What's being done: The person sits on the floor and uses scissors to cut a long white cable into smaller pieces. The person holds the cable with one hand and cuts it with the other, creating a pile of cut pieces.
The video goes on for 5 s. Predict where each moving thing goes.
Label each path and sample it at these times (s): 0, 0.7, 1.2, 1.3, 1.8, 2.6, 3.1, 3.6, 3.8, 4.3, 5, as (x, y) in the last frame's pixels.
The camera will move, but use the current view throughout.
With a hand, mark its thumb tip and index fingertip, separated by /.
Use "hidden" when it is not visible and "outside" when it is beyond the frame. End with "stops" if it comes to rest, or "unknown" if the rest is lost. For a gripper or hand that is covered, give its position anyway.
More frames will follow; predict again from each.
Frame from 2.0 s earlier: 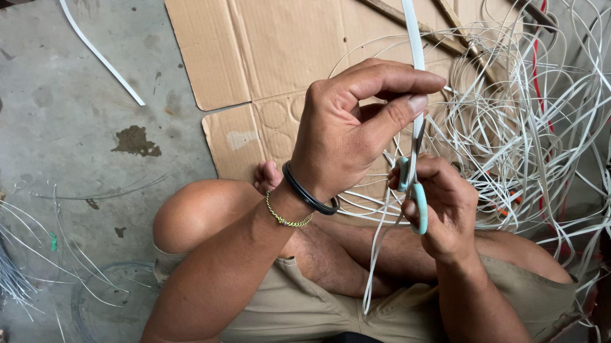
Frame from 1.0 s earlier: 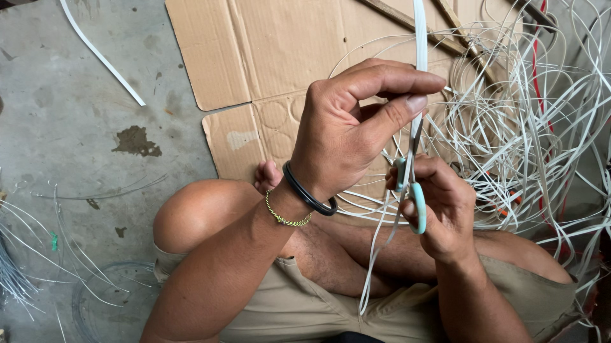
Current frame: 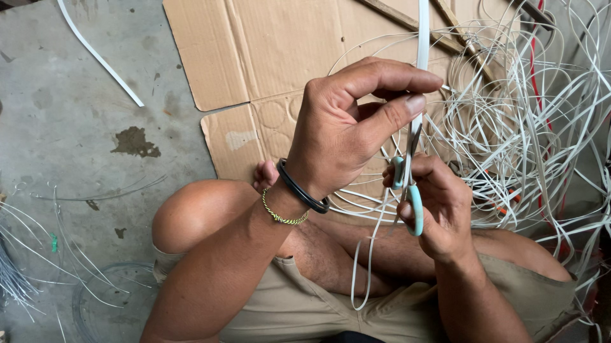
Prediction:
long flat white cable strip: (420, 95) (411, 85) (420, 97) (420, 97) (402, 82) (412, 89) (407, 86) (405, 84) (400, 81) (417, 91) (400, 84)
left hand: (415, 100)/(425, 92) (401, 93)/(410, 56) (414, 104)/(424, 99) (415, 101)/(425, 95) (397, 83)/(404, 33) (415, 91)/(420, 73) (411, 85)/(417, 65) (408, 81)/(415, 57) (402, 58)/(408, 37) (416, 88)/(423, 78) (404, 69)/(407, 43)
right hand: (400, 205)/(396, 173) (406, 190)/(406, 184) (404, 198)/(400, 174) (404, 197)/(402, 174) (402, 194)/(399, 184) (400, 201)/(397, 171) (401, 198)/(399, 181) (405, 192)/(405, 183) (405, 197)/(403, 183) (405, 198)/(403, 175) (409, 194)/(405, 184)

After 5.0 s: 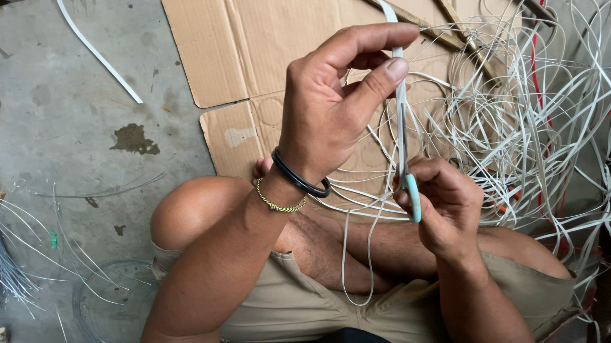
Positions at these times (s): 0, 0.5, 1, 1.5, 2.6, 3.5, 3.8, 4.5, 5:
long flat white cable strip: (400, 81) (415, 91) (411, 88) (404, 85) (409, 83) (414, 91) (404, 78) (417, 86) (405, 79)
left hand: (403, 66)/(407, 39) (419, 94)/(426, 74) (411, 84)/(422, 73) (407, 74)/(414, 60) (410, 81)/(420, 61) (415, 88)/(428, 76) (405, 61)/(410, 27) (418, 85)/(427, 65) (410, 59)/(416, 26)

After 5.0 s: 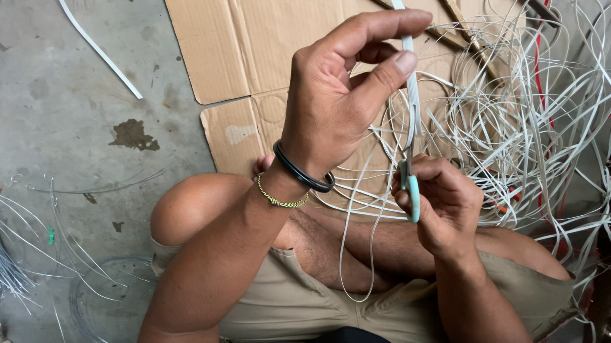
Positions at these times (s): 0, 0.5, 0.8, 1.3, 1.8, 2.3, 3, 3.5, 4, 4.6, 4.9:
long flat white cable strip: (411, 78) (429, 86) (424, 83) (427, 90) (425, 85) (418, 82) (425, 88) (408, 78) (426, 86) (418, 76) (417, 78)
left hand: (418, 57)/(425, 24) (429, 89)/(442, 61) (425, 83)/(438, 53) (431, 93)/(438, 66) (427, 86)/(439, 67) (421, 72)/(427, 55) (428, 91)/(435, 66) (414, 59)/(420, 31) (431, 89)/(436, 67) (419, 74)/(425, 30) (422, 74)/(425, 39)

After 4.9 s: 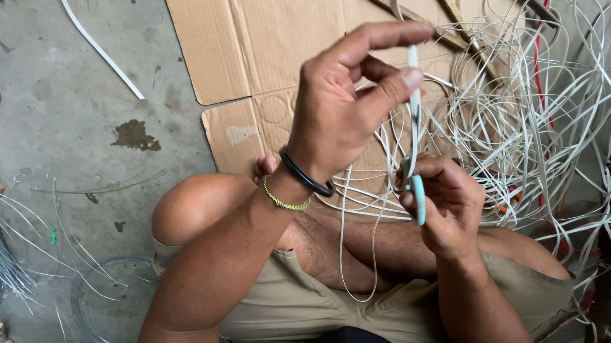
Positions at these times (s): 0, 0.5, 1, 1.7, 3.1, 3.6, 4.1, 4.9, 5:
scissors with light blue handles: (413, 165) (417, 165) (410, 163) (414, 163) (451, 134) (455, 121) (459, 132) (437, 137) (440, 139)
long flat white cable strip: (413, 78) (422, 83) (410, 78) (417, 83) (369, 68) (264, 54) (342, 69) (409, 64) (407, 72)
left hand: (418, 75)/(421, 40) (422, 84)/(429, 60) (412, 69)/(415, 30) (422, 84)/(427, 55) (259, 16)/(279, 8) outside (400, 147)/(402, 106) (426, 109)/(436, 76) (417, 90)/(423, 49)
right hand: (410, 191)/(407, 174) (410, 193)/(408, 176) (411, 192)/(409, 180) (408, 190)/(407, 175) (446, 154)/(440, 157) (450, 137)/(443, 144) (449, 156)/(439, 148) (422, 163)/(422, 151) (421, 162)/(425, 147)

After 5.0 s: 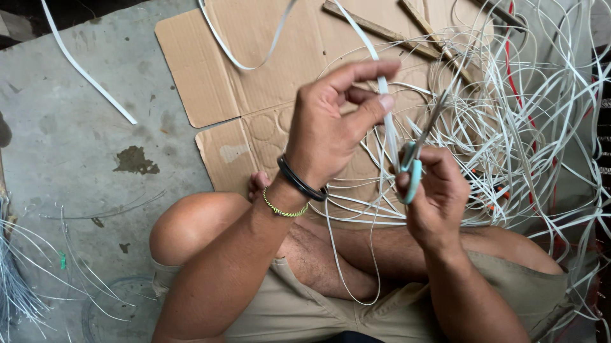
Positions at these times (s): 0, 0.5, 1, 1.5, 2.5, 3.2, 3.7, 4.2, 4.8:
scissors with light blue handles: (419, 147) (391, 180) (390, 173) (395, 166) (394, 172) stops
left hand: (391, 102)/(394, 65) (381, 81)/(378, 31) (393, 94)/(391, 49) (387, 91)/(395, 74) (389, 90)/(393, 60) (387, 87)/(392, 66) (396, 96)/(400, 72) (391, 92)/(398, 66) (387, 89)/(397, 69)
right hand: (402, 170)/(407, 156) (401, 222)/(388, 196) (391, 205)/(385, 187) (395, 195)/(388, 178) (396, 200)/(390, 190) (393, 203)/(392, 188) (396, 201)/(390, 184) (397, 199)/(394, 184) (394, 201)/(393, 193)

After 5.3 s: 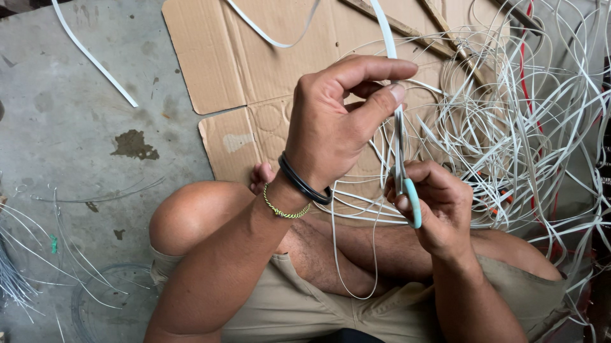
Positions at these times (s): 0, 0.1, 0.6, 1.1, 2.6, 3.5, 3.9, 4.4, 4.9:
long flat white cable strip: (396, 90) (403, 92) (409, 92) (401, 84) (415, 92) (413, 93) (407, 85) (415, 91) (402, 84)
left hand: (400, 91)/(408, 72) (404, 95)/(414, 76) (408, 93)/(422, 80) (402, 76)/(411, 50) (414, 99)/(422, 84) (415, 99)/(422, 79) (407, 90)/(414, 59) (418, 103)/(422, 75) (402, 72)/(405, 41)
right hand: (401, 199)/(396, 187) (404, 197)/(398, 180) (404, 197)/(400, 181) (404, 200)/(401, 192) (406, 202)/(402, 179) (404, 201)/(398, 176) (405, 193)/(403, 182) (406, 202)/(403, 174) (404, 193)/(403, 183)

